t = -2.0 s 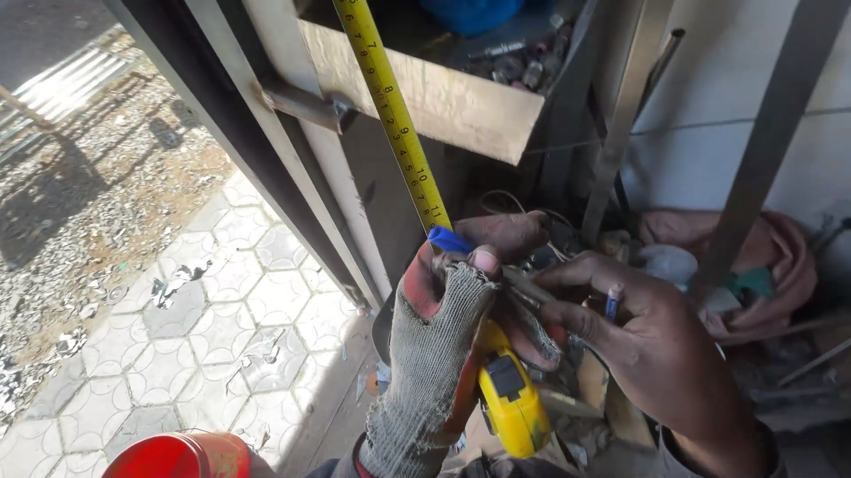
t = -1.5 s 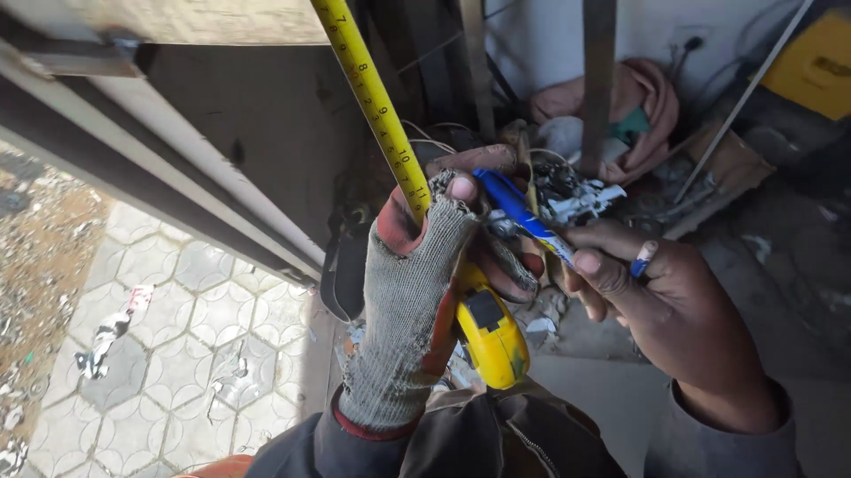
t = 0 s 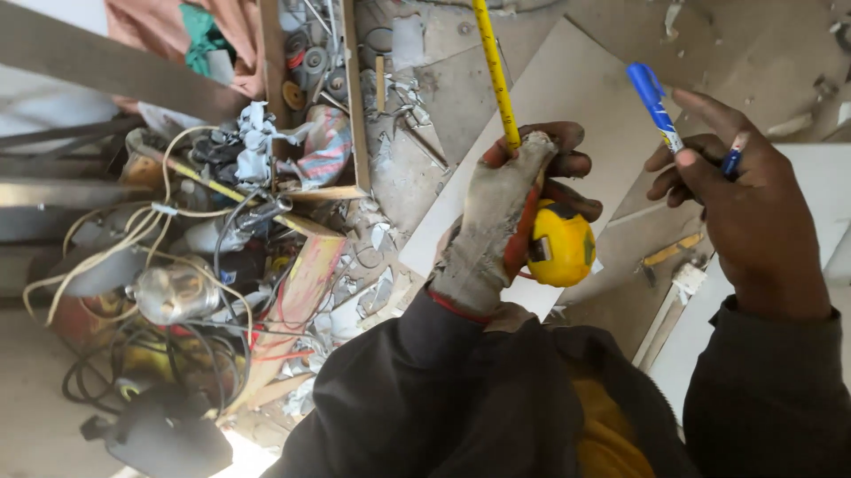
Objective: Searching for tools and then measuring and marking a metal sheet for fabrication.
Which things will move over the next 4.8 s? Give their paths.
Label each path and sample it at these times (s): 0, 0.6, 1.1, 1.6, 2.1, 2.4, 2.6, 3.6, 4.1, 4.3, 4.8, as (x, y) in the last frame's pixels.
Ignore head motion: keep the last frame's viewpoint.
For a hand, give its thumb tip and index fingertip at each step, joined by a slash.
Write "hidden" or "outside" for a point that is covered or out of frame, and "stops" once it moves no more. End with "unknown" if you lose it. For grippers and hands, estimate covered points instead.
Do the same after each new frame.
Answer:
yellow tape measure: (560, 246) (575, 89) (601, 26) (608, 33) (591, 38) (584, 43) (584, 50) (624, 49) (632, 49) (629, 44) (584, 32)
blue capped marker pen: (660, 116) (561, 173) (573, 139) (562, 122) stops
dark blue pencil: (733, 158) hidden hidden (626, 92) (618, 66) (595, 57) (582, 52) hidden hidden hidden (587, 27)
left hand: (560, 142)/(547, 157) (575, 45)/(566, 59) outside/(606, 7) (613, 7)/(610, 14) (597, 20)/(596, 25) (586, 22)/(582, 30) (572, 23)/(570, 24) (553, 11)/(549, 13) (553, 18)/(548, 11) stops
right hand: (683, 158)/(675, 90) (593, 137)/(584, 137) (602, 97)/(596, 98) (618, 90)/(612, 91) (610, 63)/(606, 68) (582, 27)/(574, 43) (575, 50)/(572, 55) (619, 62)/(624, 62) unknown

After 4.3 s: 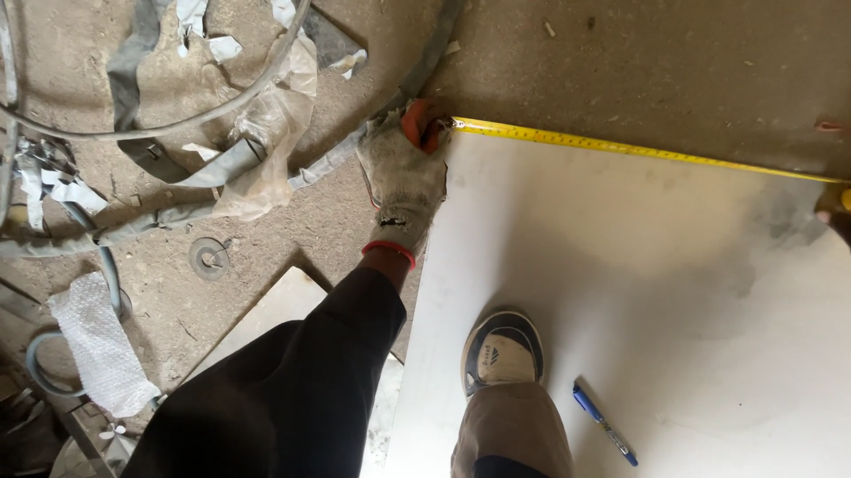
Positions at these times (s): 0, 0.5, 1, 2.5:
yellow tape measure: (844, 199) (587, 145) (605, 148) (607, 147)
dark blue pencil: hidden (597, 171) (501, 150) (503, 143)

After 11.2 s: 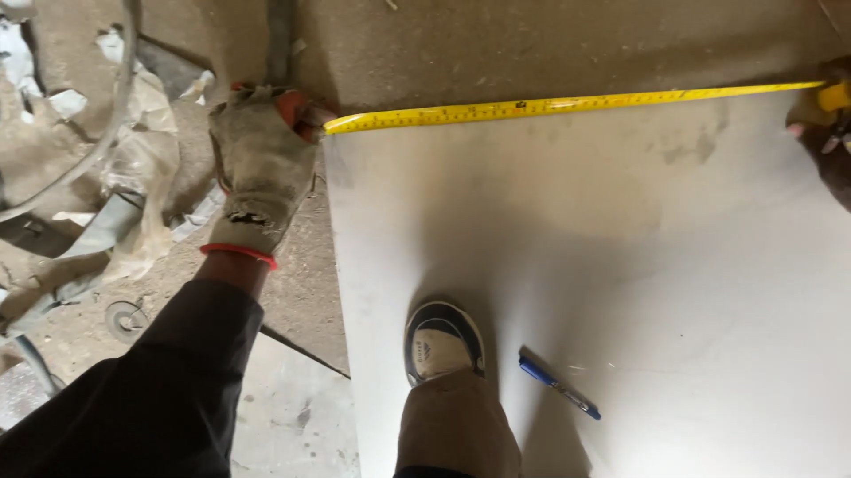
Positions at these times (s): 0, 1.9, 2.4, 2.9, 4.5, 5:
yellow tape measure: (834, 97) (546, 109) (517, 113) (508, 108) (551, 103) outside
dark blue pencil: (835, 138) (685, 107) (622, 80) (608, 78) stops
left hand: (317, 125)/(317, 122) (324, 114)/(323, 115) (308, 120)/(319, 118) (305, 118)/(313, 115) (512, 128)/(524, 83) (568, 84)/(590, 69)
right hand: (831, 127)/(818, 85) (689, 101)/(687, 98) (579, 113)/(592, 98) (580, 109)/(585, 103) (588, 105)/(585, 97) (595, 102)/(588, 95)

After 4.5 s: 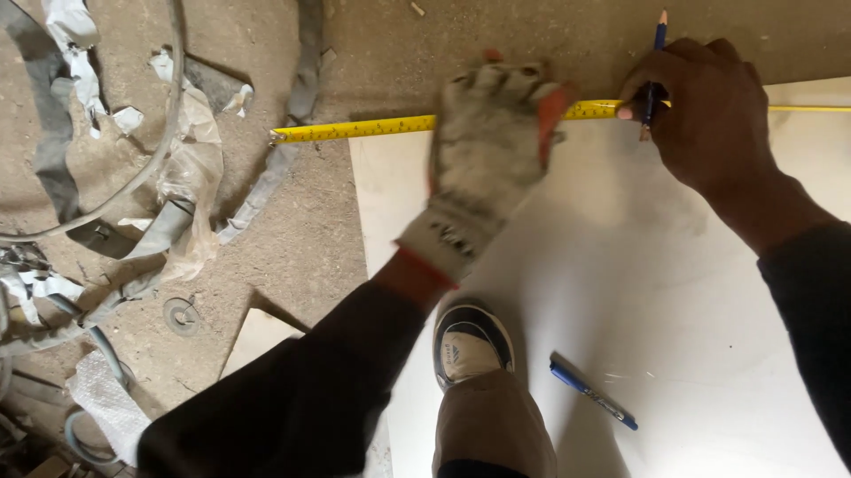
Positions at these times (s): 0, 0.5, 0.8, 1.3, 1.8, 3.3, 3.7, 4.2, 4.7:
yellow tape measure: (592, 109) outside outside outside outside outside outside outside outside
dark blue pencil: (654, 76) (658, 78) outside (773, 124) (773, 126) (751, 176) outside outside outside
left hand: (549, 136)/(563, 90) (611, 89)/(635, 73) (607, 91)/(629, 84) (600, 94)/(616, 92) (595, 99)/(616, 96) (601, 99)/(614, 95) (604, 98)/(621, 93) (604, 99)/(617, 90) (593, 100)/(613, 95)
right hand: (632, 108)/(629, 100) (640, 106)/(632, 99) (850, 48)/(831, 38) (739, 109)/(741, 113) (739, 109)/(719, 102) (718, 176)/(692, 187) outside outside outside

